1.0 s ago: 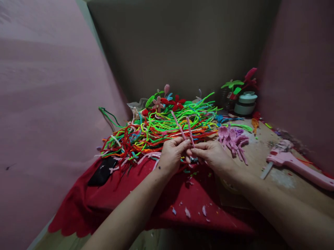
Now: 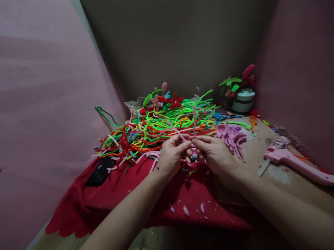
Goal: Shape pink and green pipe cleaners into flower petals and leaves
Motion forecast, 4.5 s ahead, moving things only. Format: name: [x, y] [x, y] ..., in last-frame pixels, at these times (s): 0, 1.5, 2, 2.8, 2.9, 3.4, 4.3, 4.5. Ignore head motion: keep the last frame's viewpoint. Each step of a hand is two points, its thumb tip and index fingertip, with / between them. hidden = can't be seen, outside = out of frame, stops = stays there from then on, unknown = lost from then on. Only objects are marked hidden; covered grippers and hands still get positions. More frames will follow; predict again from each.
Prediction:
pink pipe cleaner: [191, 142] [185, 134] [182, 135] [179, 134] [179, 134] [185, 136] [183, 149] [183, 145]
left hand: [192, 142]/[192, 139] [189, 129]/[188, 133] [191, 136]/[187, 143] [184, 135]/[182, 140] [183, 135]/[182, 141] [186, 141]/[189, 140] [187, 144]/[184, 148] [187, 144]/[188, 141]
right hand: [192, 140]/[190, 141] [190, 144]/[190, 142] [186, 145]/[188, 150] [183, 143]/[186, 148] [184, 143]/[187, 148] [189, 144]/[190, 148] [191, 149]/[190, 156] [190, 143]/[191, 151]

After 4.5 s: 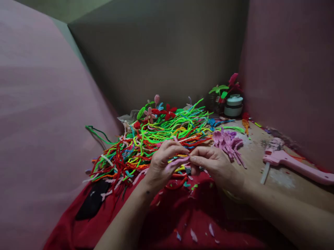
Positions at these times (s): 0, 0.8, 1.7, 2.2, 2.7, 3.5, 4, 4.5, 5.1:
pink pipe cleaner: [183, 160] [184, 150] [188, 164] [186, 164] [189, 167] [188, 166] [195, 152] [198, 152] [201, 148]
left hand: [187, 159]/[187, 155] [186, 156]/[184, 162] [189, 159]/[186, 164] [186, 157]/[181, 162] [187, 157]/[185, 161] [189, 154]/[183, 163] [196, 161]/[196, 166] [199, 163]/[196, 167] [193, 162]/[199, 158]
right hand: [190, 157]/[192, 166] [191, 159]/[186, 156] [187, 164]/[190, 173] [183, 166]/[188, 174] [184, 164]/[187, 172] [183, 170]/[187, 176] [190, 155]/[189, 157] [192, 154]/[196, 153] [197, 148]/[200, 147]

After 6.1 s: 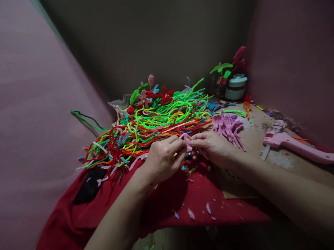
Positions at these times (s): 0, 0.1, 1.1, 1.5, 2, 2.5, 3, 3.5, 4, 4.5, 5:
pink pipe cleaner: [187, 141] [187, 141] [190, 137] [189, 138] [192, 135] [193, 138] [191, 142] [191, 145] [192, 143] [192, 140] [196, 139]
left hand: [185, 150]/[186, 152] [185, 151]/[185, 152] [186, 142]/[182, 143] [193, 149]/[183, 151] [196, 149]/[187, 140] [193, 153]/[191, 151] [194, 157]/[190, 156] [191, 160]/[188, 158] [191, 146]/[186, 152] [192, 144]/[189, 148] [192, 147]/[192, 151]
right hand: [187, 143]/[189, 147] [186, 142]/[189, 148] [188, 142]/[187, 144] [187, 144]/[188, 150] [190, 140]/[193, 145] [191, 141]/[193, 143] [190, 137]/[192, 143] [188, 137]/[194, 146] [188, 142]/[190, 145] [191, 147]/[191, 142] [194, 148]/[193, 144]

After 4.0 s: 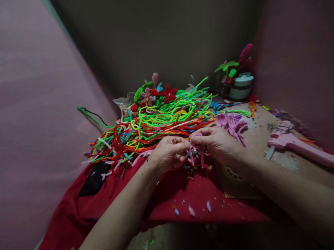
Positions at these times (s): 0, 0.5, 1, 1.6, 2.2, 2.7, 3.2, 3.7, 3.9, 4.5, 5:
pink pipe cleaner: [194, 141] [195, 138] [198, 138] [191, 135] [187, 133] [187, 129] [192, 132] stops
left hand: [193, 145]/[188, 150] [194, 142]/[192, 147] [195, 145]/[194, 150] [187, 140]/[186, 144] [184, 136]/[183, 141] [184, 136]/[183, 141] [186, 141]/[187, 144] [184, 142]/[187, 144] [184, 142]/[187, 145] [184, 143]/[186, 144] [186, 145]/[188, 146]
right hand: [191, 140]/[192, 143] [193, 145]/[193, 141] [196, 147]/[195, 143] [193, 145]/[192, 146] [188, 151]/[192, 155] [192, 135]/[194, 137] [192, 138]/[192, 141] [193, 140]/[194, 146] [195, 142]/[194, 148] [191, 139]/[193, 144] [188, 141]/[190, 142]

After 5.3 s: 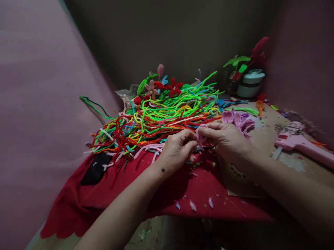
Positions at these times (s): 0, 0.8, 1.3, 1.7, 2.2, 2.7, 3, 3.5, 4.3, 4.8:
pink pipe cleaner: [200, 135] [201, 137] [201, 135] [196, 137] [195, 140] [195, 140] [194, 141] [191, 142] [195, 135] [194, 135]
left hand: [197, 144]/[198, 144] [196, 150]/[195, 151] [204, 145]/[202, 151] [194, 134]/[192, 134] [195, 139]/[196, 135] [195, 141]/[193, 143] [193, 139]/[191, 143] [192, 135]/[190, 140] [197, 139]/[191, 144] [196, 139]/[192, 145]
right hand: [198, 129]/[201, 139] [202, 127]/[208, 134] [200, 128]/[203, 135] [193, 138]/[198, 149] [192, 145]/[199, 156] [190, 152]/[194, 160] [190, 151]/[195, 158] [190, 148]/[191, 153] [193, 141]/[196, 140] [193, 145]/[195, 143]

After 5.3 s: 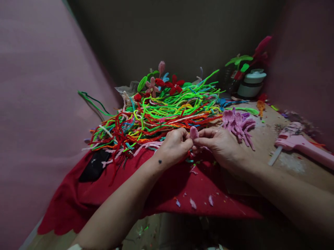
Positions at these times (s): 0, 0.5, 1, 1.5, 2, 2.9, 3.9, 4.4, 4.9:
pink pipe cleaner: [194, 134] [194, 134] [194, 132] [192, 133] [192, 134] [194, 134] [194, 140] [202, 128] [201, 128]
left hand: [194, 141]/[190, 144] [194, 144]/[190, 147] [197, 136]/[196, 138] [200, 132]/[194, 139] [202, 136]/[194, 141] [200, 138]/[194, 138] [201, 132]/[197, 138] [203, 140]/[196, 140] [202, 139]/[193, 143]
right hand: [193, 141]/[196, 142] [192, 142]/[195, 143] [193, 137]/[200, 138] [196, 139]/[196, 142] [196, 142]/[196, 142] [193, 146]/[194, 152] [192, 145]/[195, 151] [197, 134]/[198, 137] [196, 135]/[197, 138]

